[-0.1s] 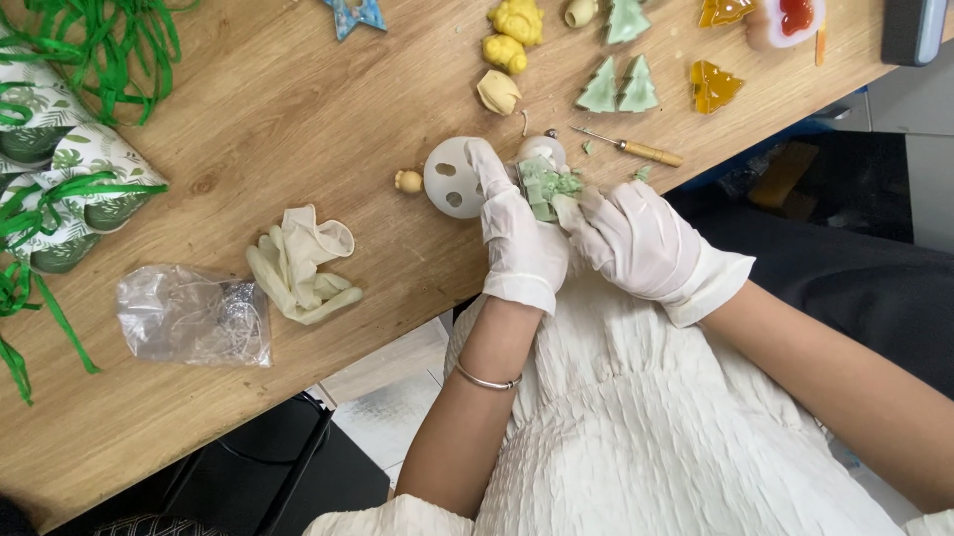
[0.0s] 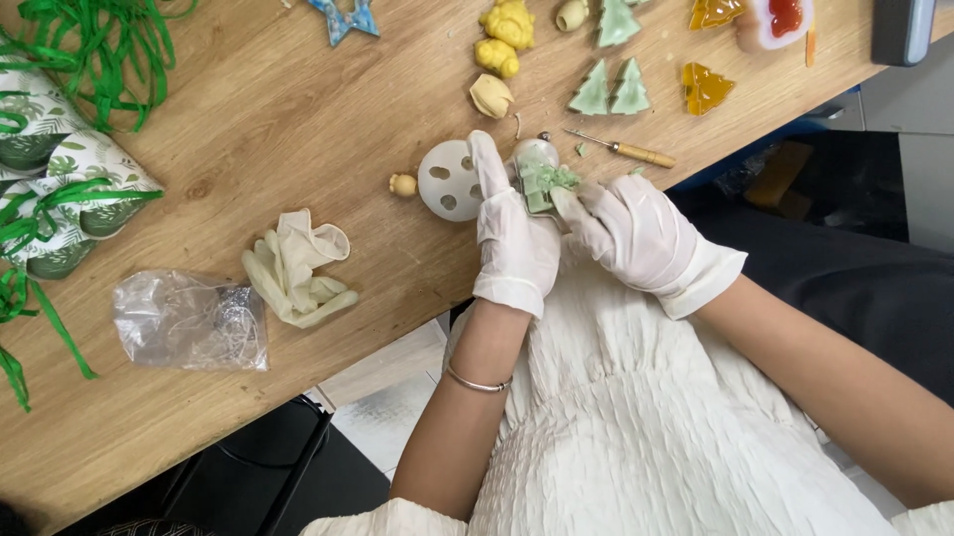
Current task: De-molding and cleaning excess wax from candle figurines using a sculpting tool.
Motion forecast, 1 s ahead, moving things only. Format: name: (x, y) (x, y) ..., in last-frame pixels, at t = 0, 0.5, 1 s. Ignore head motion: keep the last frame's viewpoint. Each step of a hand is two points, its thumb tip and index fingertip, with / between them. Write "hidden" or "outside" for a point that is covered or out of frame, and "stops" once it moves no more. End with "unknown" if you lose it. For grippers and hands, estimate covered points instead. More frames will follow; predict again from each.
pale green wax candle figurine: (544, 185) (563, 144) (551, 144)
left hand: (532, 167)/(482, 136) (574, 149)/(559, 130) (564, 169)/(528, 127)
right hand: (582, 222)/(563, 190) (589, 172)/(594, 147) (565, 150)/(568, 136)

